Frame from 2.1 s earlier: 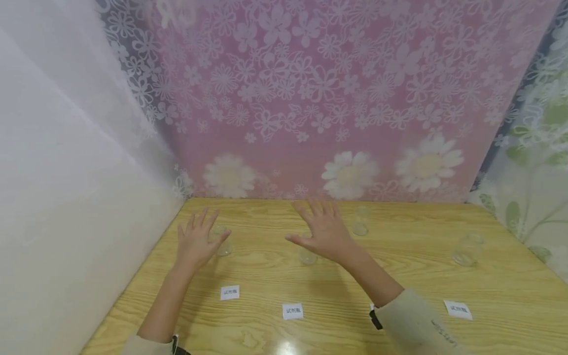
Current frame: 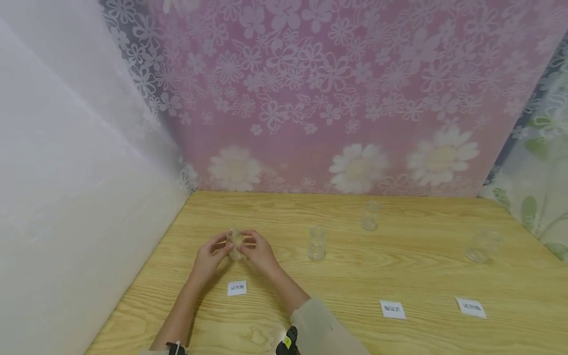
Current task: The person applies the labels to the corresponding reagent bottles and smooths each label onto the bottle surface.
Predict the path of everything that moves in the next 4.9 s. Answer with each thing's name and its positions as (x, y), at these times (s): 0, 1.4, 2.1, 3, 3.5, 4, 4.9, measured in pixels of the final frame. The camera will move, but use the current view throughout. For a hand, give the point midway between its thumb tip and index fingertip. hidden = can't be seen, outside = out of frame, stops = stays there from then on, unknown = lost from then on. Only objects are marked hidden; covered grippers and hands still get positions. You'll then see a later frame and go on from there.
white printed label: (237, 288) (237, 288) (237, 287) (239, 287) (239, 283) (243, 277) (246, 275)
left hand: (239, 238) (247, 277) (245, 286) (247, 286) (246, 282) (245, 273) (244, 273)
right hand: (245, 238) (252, 273) (249, 285) (251, 287) (252, 281) (256, 273) (257, 266)

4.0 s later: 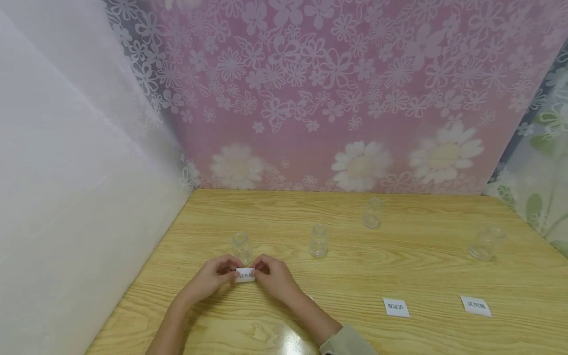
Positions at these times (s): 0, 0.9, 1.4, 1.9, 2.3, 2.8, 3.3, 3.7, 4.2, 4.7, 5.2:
blank white label backing paper: hidden hidden hidden hidden hidden hidden (235, 272) (225, 271) (220, 271) stops
left hand: (247, 271) (246, 271) (246, 269) (246, 269) (249, 270) (248, 270) (238, 268) (226, 265) (220, 267) (221, 266) (230, 258)

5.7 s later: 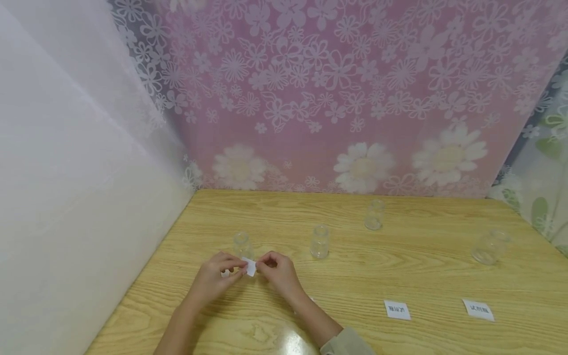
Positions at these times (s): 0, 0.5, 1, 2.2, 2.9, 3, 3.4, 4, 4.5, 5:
left hand: (253, 269) (255, 270) (251, 268) (240, 259) stops

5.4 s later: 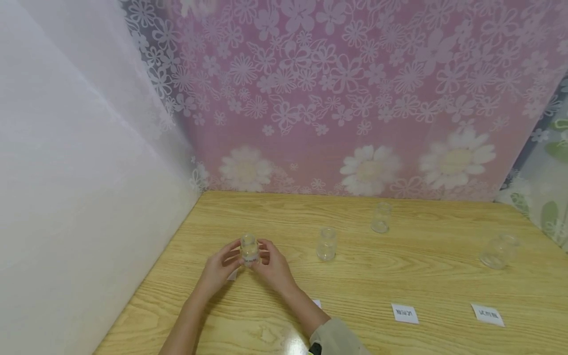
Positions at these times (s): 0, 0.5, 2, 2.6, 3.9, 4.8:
left hand: (249, 250) (249, 251) (249, 252) (249, 251) (315, 241) (324, 243)
right hand: (259, 250) (259, 252) (259, 254) (263, 252) (343, 237) (336, 243)

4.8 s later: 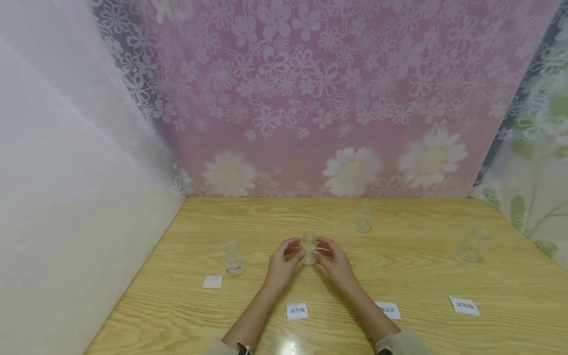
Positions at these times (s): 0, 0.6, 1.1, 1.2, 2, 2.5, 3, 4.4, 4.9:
small clear glass bottle: (308, 248) (302, 253) (295, 258) (293, 259) stops
white printed label: (297, 311) (297, 311) (297, 311) (297, 311) (297, 311) (297, 311) (297, 311) (296, 301) (296, 293)
left hand: (308, 245) (302, 249) (294, 254) (292, 255) (289, 257) (285, 257) (296, 294) (300, 301) (298, 291)
right hand: (320, 244) (314, 249) (306, 254) (305, 254) (301, 256) (304, 255) (306, 293) (305, 300) (306, 290)

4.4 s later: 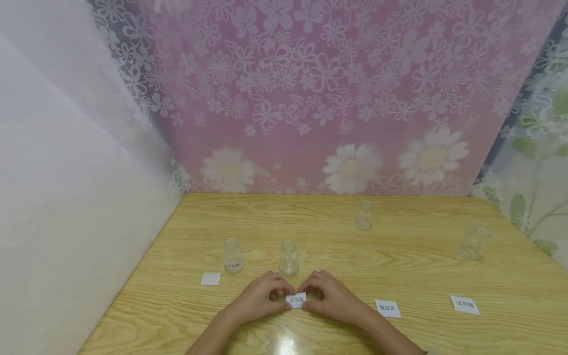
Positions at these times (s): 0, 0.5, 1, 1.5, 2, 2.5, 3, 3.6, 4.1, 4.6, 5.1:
white printed label: (296, 300) (297, 292) (295, 280) (295, 284) (291, 282) (291, 285) (292, 282) (292, 279) (295, 274) stops
blank white label backing paper: hidden hidden hidden hidden hidden hidden (287, 281) (281, 279) (271, 276) (274, 286) (272, 287)
left hand: (300, 300) (298, 289) (293, 278) (294, 280) (293, 280) (298, 291) (295, 283) (282, 271) (270, 269) (270, 280) (269, 279)
right hand: (306, 298) (306, 288) (305, 272) (304, 274) (301, 284) (298, 290) (301, 284) (305, 280) (308, 277) stops

